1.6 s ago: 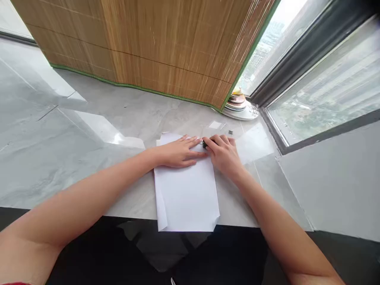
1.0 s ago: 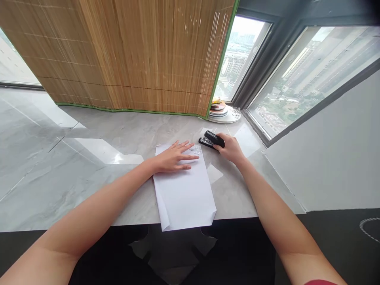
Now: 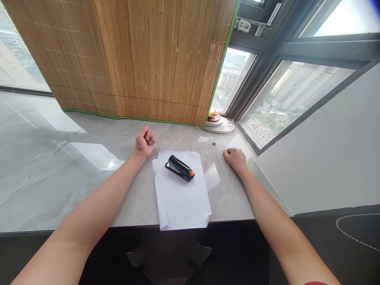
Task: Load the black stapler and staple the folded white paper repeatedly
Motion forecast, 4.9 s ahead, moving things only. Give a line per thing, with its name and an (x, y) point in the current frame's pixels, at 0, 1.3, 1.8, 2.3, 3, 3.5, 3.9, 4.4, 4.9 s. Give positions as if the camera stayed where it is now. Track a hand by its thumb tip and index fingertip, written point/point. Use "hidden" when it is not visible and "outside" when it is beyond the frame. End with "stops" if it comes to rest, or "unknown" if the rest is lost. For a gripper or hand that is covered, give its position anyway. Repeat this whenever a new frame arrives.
black stapler with orange button: (180, 168) (202, 166) (215, 164) (215, 164) (170, 157) (120, 157) (116, 159) (126, 158) (121, 161)
folded white paper: (182, 190) (205, 186) (219, 182) (219, 182) (171, 177) (117, 181) (114, 184) stops
left hand: (151, 125)/(144, 139) (153, 127)/(147, 140) (156, 128)/(151, 138) (156, 130)/(152, 137) (104, 121)/(104, 129) unknown
right hand: (223, 149)/(228, 156) (211, 163)/(203, 154) (230, 152)/(226, 155) (222, 150)/(221, 151) (173, 145)/(174, 138) (127, 142)/(127, 131) (117, 169)/(121, 159) (134, 164)/(131, 156) (137, 158)/(148, 161)

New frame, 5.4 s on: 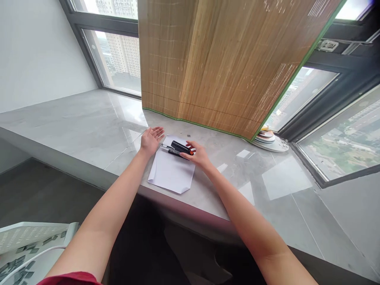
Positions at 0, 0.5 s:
black stapler with orange button: (180, 150) (164, 142)
right hand: (184, 151)/(185, 146) (170, 146)/(162, 145)

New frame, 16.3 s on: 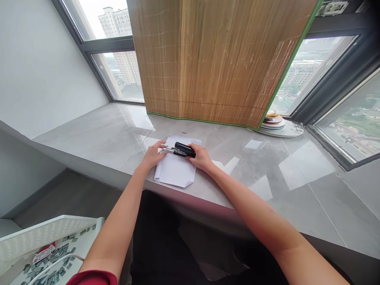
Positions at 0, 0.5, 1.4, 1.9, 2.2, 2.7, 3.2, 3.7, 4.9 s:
black stapler with orange button: (184, 150) (186, 150) (233, 159) (226, 159) (229, 158) (230, 159) (229, 159) (214, 148) (228, 157)
folded white paper: (178, 163) (178, 163) (226, 174) stops
left hand: (166, 153)/(168, 143) (174, 158)/(178, 145) (172, 149)/(176, 146) (201, 156)/(207, 152) (201, 153)/(208, 150) (204, 149)/(208, 148) (204, 146)/(207, 146) (199, 143)/(203, 144) (215, 153)/(216, 152)
right hand: (187, 157)/(185, 149) (187, 157)/(186, 150) (235, 167)/(234, 159) (230, 165)/(228, 157) (238, 159)/(236, 153) (251, 156)/(256, 170) (239, 158)/(239, 155) (225, 154)/(218, 152) (226, 155)/(223, 149)

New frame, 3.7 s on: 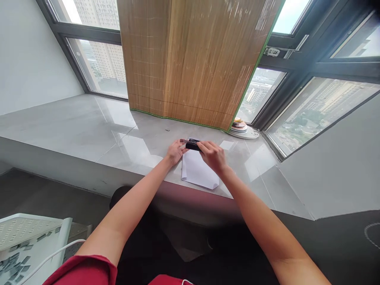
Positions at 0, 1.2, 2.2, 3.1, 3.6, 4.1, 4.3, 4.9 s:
black stapler with orange button: (193, 145) (204, 152) (206, 154) (206, 154) (208, 151) (210, 149) (211, 148) (213, 149)
short strip of staples: (167, 130) (167, 130) (167, 130) hidden hidden (196, 143) (195, 143) hidden
left hand: (180, 140)/(184, 141) (193, 146)/(194, 147) (190, 141)/(191, 150) (171, 129)/(173, 130) (202, 142)/(200, 143) (204, 146)/(201, 147) (203, 147)/(201, 147) (204, 152)/(206, 144)
right hand: (201, 149)/(196, 147) (202, 149)/(200, 145) (232, 144)/(232, 146) (228, 140)/(228, 141) (209, 154)/(207, 150) (211, 152)/(209, 149) (212, 151)/(210, 148) (216, 151)/(213, 147)

